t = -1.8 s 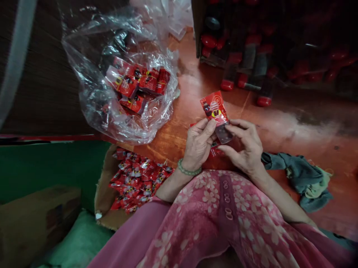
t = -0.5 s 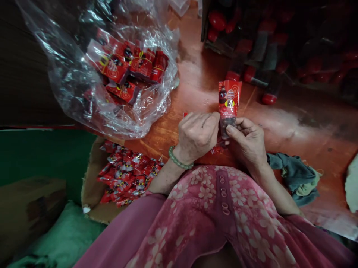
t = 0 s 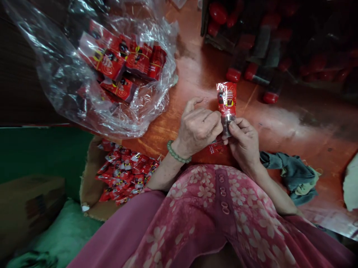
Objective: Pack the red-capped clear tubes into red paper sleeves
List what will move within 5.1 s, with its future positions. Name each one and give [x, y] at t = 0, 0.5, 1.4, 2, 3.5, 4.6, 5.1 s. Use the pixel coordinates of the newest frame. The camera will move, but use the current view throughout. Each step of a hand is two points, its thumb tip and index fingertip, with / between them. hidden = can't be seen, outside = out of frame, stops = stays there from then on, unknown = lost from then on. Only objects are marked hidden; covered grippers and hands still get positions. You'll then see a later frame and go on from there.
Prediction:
red-capped clear tube: [228, 121] [228, 121] [225, 114] [221, 120] [223, 122] [168, 159] hidden
red printed sleeve: [227, 99] [227, 96] [222, 99] [216, 106] [219, 114] [170, 164] hidden
red printed sleeve: [187, 120] [187, 120] [187, 120] [187, 120] [187, 120] [187, 120] [196, 129]
left hand: [220, 117]/[217, 125] [228, 117]/[230, 114] [227, 112]/[229, 117] [225, 115]/[226, 114] [233, 123]/[241, 115] [177, 165]/[184, 150] unknown
right hand: [228, 124]/[229, 127] [229, 123]/[227, 121] [221, 125]/[223, 121] [218, 131]/[222, 120] [226, 129]/[226, 127] [219, 145]/[221, 134] [206, 141]/[204, 128]

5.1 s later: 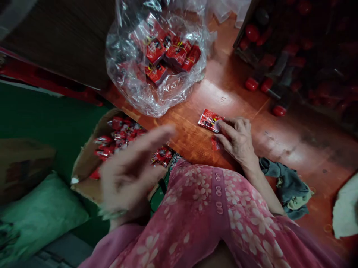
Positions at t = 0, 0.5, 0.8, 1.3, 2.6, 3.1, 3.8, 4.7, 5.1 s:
red-capped clear tube: [272, 89] [272, 89] [272, 89] [274, 87] [240, 140] [242, 137] [235, 142] [237, 142] [239, 143]
red printed sleeve: [210, 120] [210, 120] [219, 118] [213, 114] [225, 135] [228, 134] [222, 136] stops
right hand: [215, 135]/[216, 123] [216, 131]/[213, 129] [215, 128]/[212, 130] [259, 97]/[252, 96] [242, 141]/[232, 138] [242, 139]/[231, 135] [232, 142]/[222, 141] [233, 147]/[231, 147] [229, 153]/[223, 140]

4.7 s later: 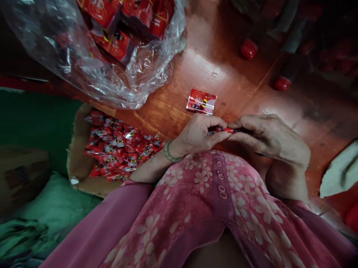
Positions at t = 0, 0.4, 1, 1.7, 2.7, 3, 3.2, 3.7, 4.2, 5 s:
red-capped clear tube: [234, 130] [236, 132] [236, 132] [239, 115] [226, 104] [224, 105] [226, 104] [226, 99] [230, 98] [224, 105]
red printed sleeve: [217, 130] [217, 128] [218, 130] [217, 109] [199, 87] [201, 88] [202, 88] [206, 85] [210, 85] [203, 74]
left hand: [230, 134]/[227, 136] [232, 136]/[226, 135] [230, 135]/[225, 137] [221, 119]/[227, 123] [211, 88]/[210, 107] unknown
right hand: [229, 139]/[227, 136] [225, 144]/[218, 129] [225, 147]/[216, 128] [225, 126]/[231, 110] [214, 117]/[218, 92] [214, 119]/[216, 92] [216, 117]/[214, 94] [220, 109]/[216, 88] [223, 106]/[221, 91] [220, 115]/[219, 96]

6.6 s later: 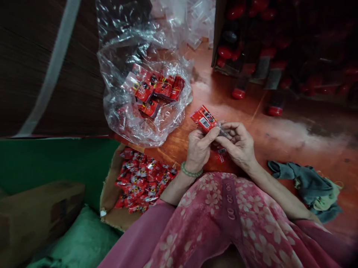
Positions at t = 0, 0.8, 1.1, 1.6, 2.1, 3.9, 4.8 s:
red-capped clear tube: [219, 130] [213, 128] [213, 131] [209, 131] [210, 131] [109, 194] hidden
red printed sleeve: [205, 120] [203, 122] [207, 127] [209, 132] [211, 133] [111, 199] hidden
left hand: [220, 126]/[221, 127] [214, 124]/[222, 125] [221, 129]/[227, 129] [216, 133]/[216, 128] [221, 133]/[215, 132] [125, 198]/[110, 182] [230, 160]/[227, 152]
right hand: [216, 139]/[220, 129] [216, 139]/[217, 128] [215, 141]/[221, 133] [214, 142]/[219, 133] [216, 145]/[218, 134] [236, 162]/[235, 155] [233, 161]/[225, 160]

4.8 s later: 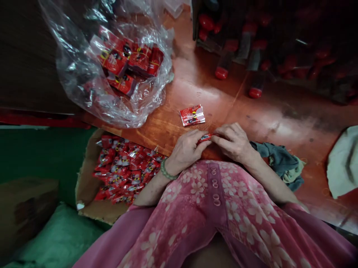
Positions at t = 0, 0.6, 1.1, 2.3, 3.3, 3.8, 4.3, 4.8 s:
red-capped clear tube: [226, 61] [226, 61] [226, 61] hidden hidden [219, 106] [212, 112] [207, 117]
red printed sleeve: [206, 138] [203, 125] [206, 128] [202, 118] [205, 119] [207, 122] [204, 126] [203, 131]
left hand: [212, 141]/[210, 134] [210, 131]/[209, 128] [208, 133]/[204, 136] [204, 123]/[198, 121] [205, 124]/[200, 123] [205, 126]/[201, 126] [205, 128]/[202, 131] [211, 133]/[213, 133]
right hand: [215, 142]/[208, 142] [211, 121]/[214, 128] [213, 128]/[213, 134] unknown

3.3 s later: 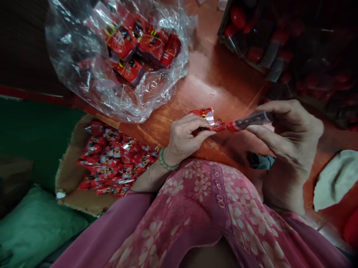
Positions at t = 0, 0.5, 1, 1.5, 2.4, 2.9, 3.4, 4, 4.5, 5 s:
red-capped clear tube: hidden [246, 123] [236, 127] [226, 128] [232, 139] [229, 147] [233, 142] [221, 134] [220, 128] [215, 127]
red printed sleeve: [217, 127] [219, 129] [216, 134] [215, 139] [218, 153] [217, 161] [219, 157] [211, 115] [210, 113] [205, 120]
left hand: [218, 132]/[212, 130] [216, 134]/[211, 133] [214, 134]/[211, 137] [223, 143]/[223, 142] [233, 142]/[227, 153] [234, 158]/[224, 159] [233, 154]/[227, 154] [218, 127]/[225, 126] [219, 127]/[225, 133] [217, 125]/[223, 127]

